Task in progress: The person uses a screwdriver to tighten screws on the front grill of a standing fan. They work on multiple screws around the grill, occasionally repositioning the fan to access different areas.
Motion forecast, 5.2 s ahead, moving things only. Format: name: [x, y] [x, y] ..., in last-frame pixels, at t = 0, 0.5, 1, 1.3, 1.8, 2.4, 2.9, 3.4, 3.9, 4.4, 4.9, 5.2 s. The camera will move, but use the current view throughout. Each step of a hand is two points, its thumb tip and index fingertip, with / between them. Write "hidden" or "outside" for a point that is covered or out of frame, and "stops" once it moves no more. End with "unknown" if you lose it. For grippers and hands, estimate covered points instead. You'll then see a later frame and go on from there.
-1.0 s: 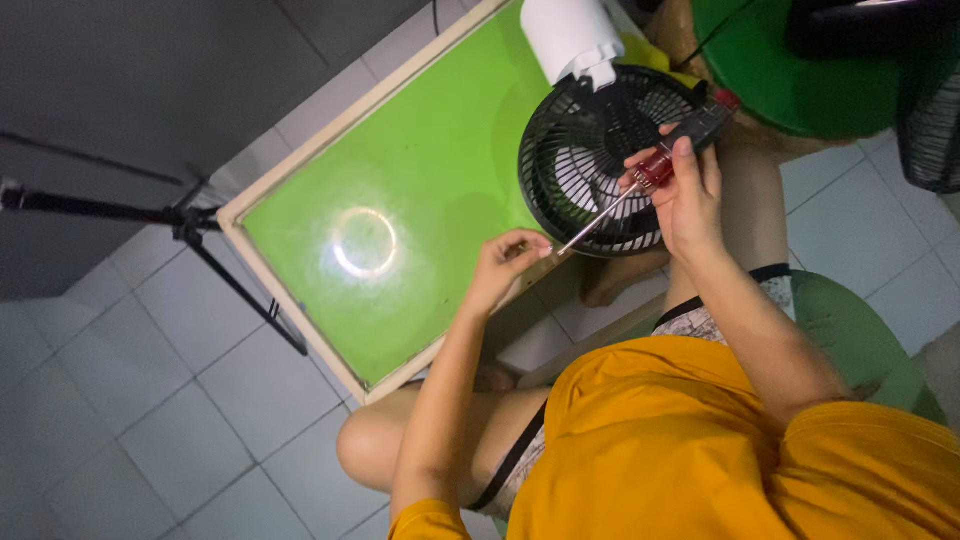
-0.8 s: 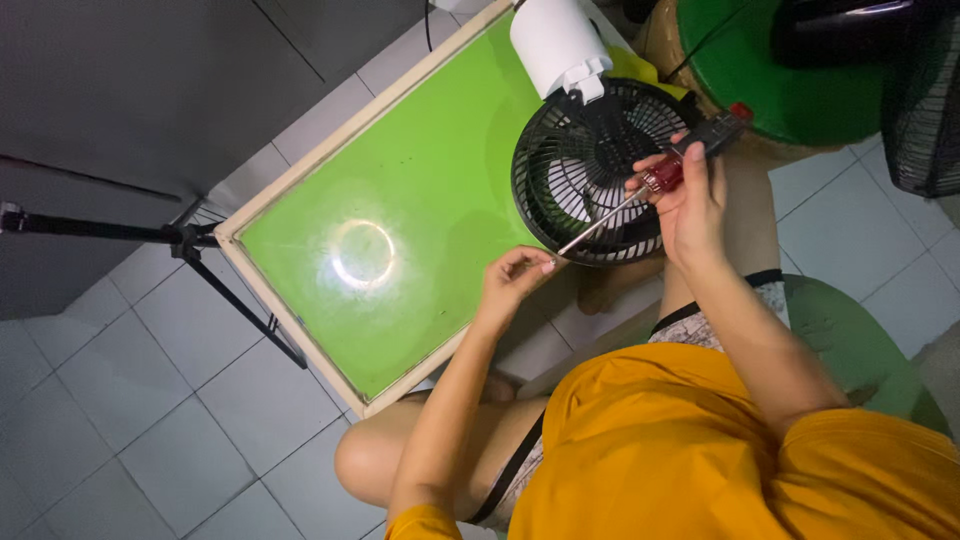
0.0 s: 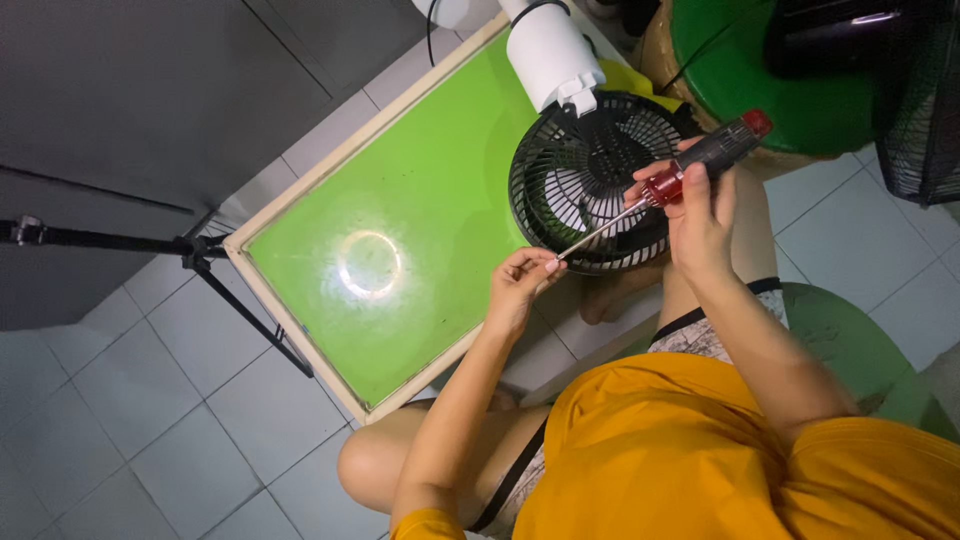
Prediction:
white standing fan with black grill: [561, 75] [561, 75] [561, 75] [561, 75] [561, 75] [540, 89] [532, 91] [484, 131] [491, 137] [484, 160] [477, 182] [473, 184]
screwdriver with red and black handle: [669, 183] [690, 184] [683, 185] [671, 183] [673, 163] [668, 148] [670, 135] [677, 132] [679, 135] [677, 135] [675, 139] [678, 151]
left hand: [550, 262]/[551, 257] [557, 260]/[557, 252] [556, 258]/[557, 250] [546, 252]/[543, 244] [554, 232]/[547, 209] [504, 54]/[496, 71] [508, 66]/[498, 65] [461, 130]/[432, 131] [473, 138]/[440, 143] [469, 168]/[434, 180] [464, 191]/[429, 199] [473, 220]/[445, 223]
right hand: [698, 167]/[684, 147] [731, 171]/[716, 149] [719, 175]/[707, 149] [696, 176]/[689, 145] [697, 152]/[691, 134] [695, 134]/[685, 123] [697, 120]/[688, 109] [706, 120]/[699, 108] [709, 123]/[700, 113] [707, 118]/[699, 106] [701, 124]/[694, 111] [704, 135]/[697, 120]

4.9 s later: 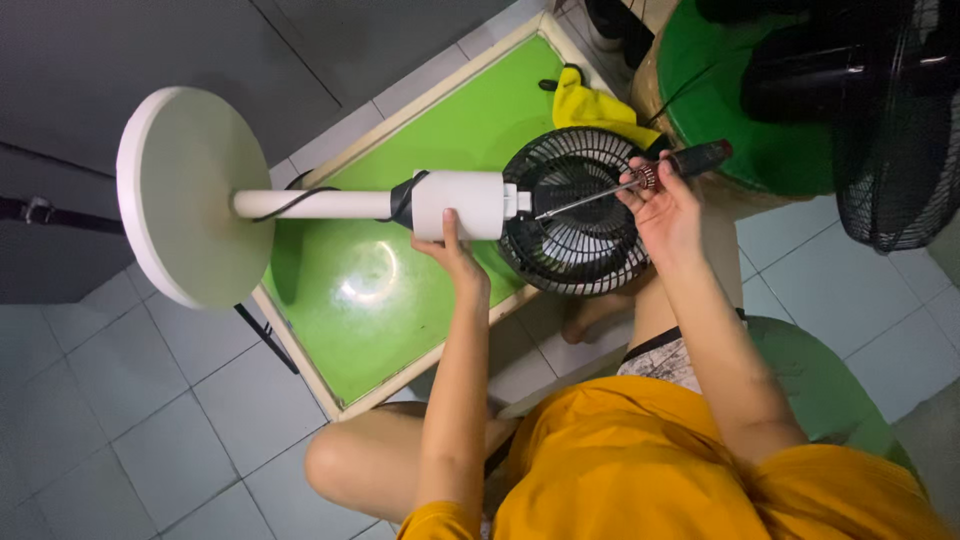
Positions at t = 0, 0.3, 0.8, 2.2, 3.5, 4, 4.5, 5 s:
screwdriver with red and black handle: [643, 177] [645, 188] [643, 237] [538, 257] [535, 270] [543, 281] [537, 285] [538, 273]
left hand: [448, 213]/[417, 218] [457, 240]/[432, 241] [503, 269]/[498, 266] [537, 288]/[487, 245] [556, 284]/[529, 233] [550, 295]/[544, 257] [550, 296]/[539, 243] [546, 284]/[531, 255]
right hand: [667, 165]/[661, 152] [668, 176]/[664, 161] [635, 241]/[654, 211] [522, 272]/[534, 241] [554, 291]/[532, 255] [550, 306]/[546, 278] [553, 311]/[526, 275] [540, 298]/[533, 262]

